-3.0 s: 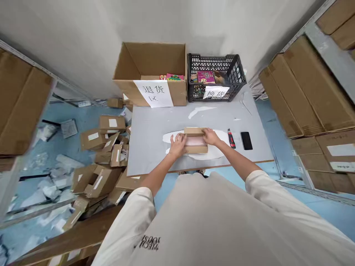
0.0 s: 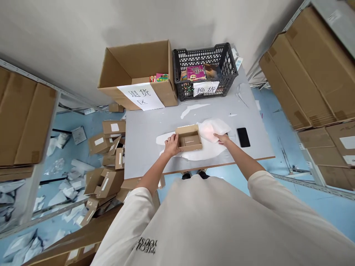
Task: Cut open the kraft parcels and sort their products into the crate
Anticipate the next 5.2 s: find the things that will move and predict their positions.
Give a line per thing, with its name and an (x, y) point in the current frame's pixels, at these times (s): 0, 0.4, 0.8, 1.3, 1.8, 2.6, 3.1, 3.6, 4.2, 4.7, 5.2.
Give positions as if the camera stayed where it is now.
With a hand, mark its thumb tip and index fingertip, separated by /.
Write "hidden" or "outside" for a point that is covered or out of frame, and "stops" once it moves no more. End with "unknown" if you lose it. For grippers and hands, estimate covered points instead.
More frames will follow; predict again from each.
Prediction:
small kraft cardboard box: (189, 139) (188, 140) (189, 138) (181, 133) (146, 134) (140, 130) stops
white foam wrap: (213, 131) (215, 130) (215, 130) (215, 130) (215, 130) (212, 130) (207, 131) (206, 129) (200, 131) (200, 132) (202, 137)
left hand: (184, 150)/(180, 133) (171, 148)/(169, 138) (183, 150)/(182, 141) (172, 143)/(175, 139) (145, 148)/(144, 139) (181, 143)/(184, 136) (207, 142)/(207, 134) (207, 144)/(206, 135) (203, 145)/(203, 138) (203, 142)/(201, 136) (196, 143)/(198, 140)
right hand: (212, 134)/(216, 135) (210, 144)/(204, 136) (202, 146)/(199, 138) (193, 135)/(192, 133) (158, 139)/(155, 135) (199, 137)/(197, 134) (216, 140)/(214, 136) (214, 141)/(211, 135) (213, 141)/(208, 138) (213, 138)/(215, 132) (216, 137)/(216, 134)

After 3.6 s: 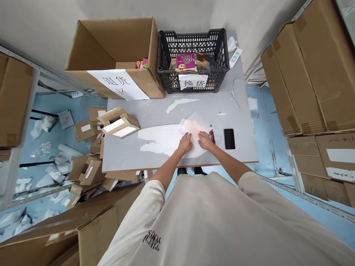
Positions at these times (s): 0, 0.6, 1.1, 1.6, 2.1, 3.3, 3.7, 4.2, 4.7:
white foam wrap: (192, 128) (186, 129) (186, 130) (187, 136) (168, 134) (122, 130) (122, 131) (114, 122) (114, 122)
left hand: (190, 143)/(191, 134) (187, 144)/(188, 136) (187, 141)/(186, 135) (179, 141)/(183, 138) (159, 138)/(164, 135) (121, 139)/(120, 130) (121, 137)/(119, 130) (141, 132)/(142, 124) (189, 142)/(188, 136)
right hand: (198, 141)/(196, 135) (197, 142)/(193, 138) (199, 137)/(201, 131) (201, 138)/(202, 133) (169, 137)/(165, 129) (123, 130)/(123, 128) (124, 134)/(121, 130) (157, 124)/(156, 120) (202, 136)/(201, 131)

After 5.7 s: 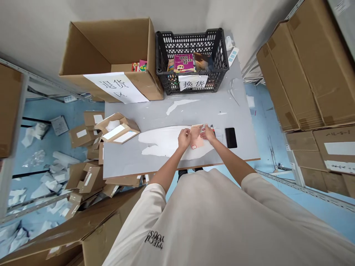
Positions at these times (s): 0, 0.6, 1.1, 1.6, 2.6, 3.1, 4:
small pink picture book: (196, 137) (192, 137) (179, 140) (177, 141) (180, 128) (173, 97) (174, 60)
small pink picture book: (203, 133) (197, 137) (193, 141) stops
left hand: (189, 134)/(191, 133) (190, 142)/(190, 140) (174, 144)/(175, 141) (170, 138)/(174, 140) (173, 134)/(173, 129) (166, 106)/(166, 108) (182, 137)/(182, 133)
right hand: (203, 125)/(200, 131) (196, 141)/(195, 140) (185, 145)/(184, 141) (178, 139)/(176, 140) (181, 134)/(181, 134) (173, 100)/(176, 101) (200, 137)/(199, 134)

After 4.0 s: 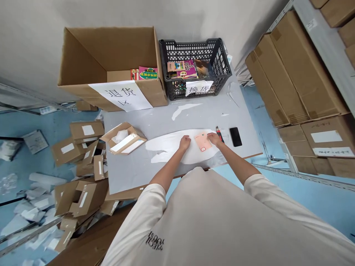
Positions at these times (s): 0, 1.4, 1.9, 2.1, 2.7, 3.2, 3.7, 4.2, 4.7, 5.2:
small pink picture book: (204, 143) (201, 137) (201, 137) (197, 138) (189, 141) (186, 144) (187, 146) (194, 120) (192, 85) (185, 73)
left hand: (190, 140)/(190, 137) (198, 147)/(198, 143) (201, 145)/(199, 141) (189, 139)/(191, 138) (188, 146)/(186, 145) (178, 146)/(177, 144) (188, 152)/(184, 148) (193, 128)/(189, 123) (191, 89)/(188, 89) (191, 106)/(189, 104)
right hand: (208, 138)/(206, 136) (209, 140)/(207, 139) (204, 141)/(204, 140) (200, 139)/(200, 141) (196, 143)/(195, 142) (192, 142)/(191, 143) (192, 148)/(193, 148) (199, 125)/(200, 124) (198, 88)/(200, 88) (206, 101)/(207, 100)

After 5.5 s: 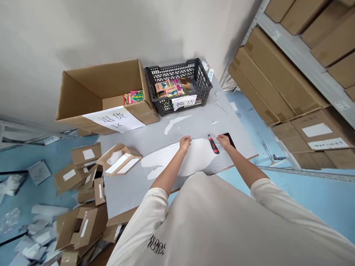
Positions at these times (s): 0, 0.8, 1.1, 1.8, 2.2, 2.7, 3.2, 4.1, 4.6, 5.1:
left hand: (192, 138)/(191, 137) (199, 154)/(197, 154) (202, 154)/(199, 155) (206, 153)/(204, 154) (206, 155)/(204, 155) (194, 158)/(193, 157) (187, 162)/(187, 160) (204, 158)/(203, 157) stops
right hand: (216, 138)/(217, 137) (225, 145)/(230, 138) (226, 145)/(230, 137) (233, 148)/(229, 143) (231, 145)/(228, 138) (214, 147)/(209, 142) (214, 152)/(210, 147) (234, 155)/(230, 150) (235, 151)/(231, 146) (232, 146)/(228, 140)

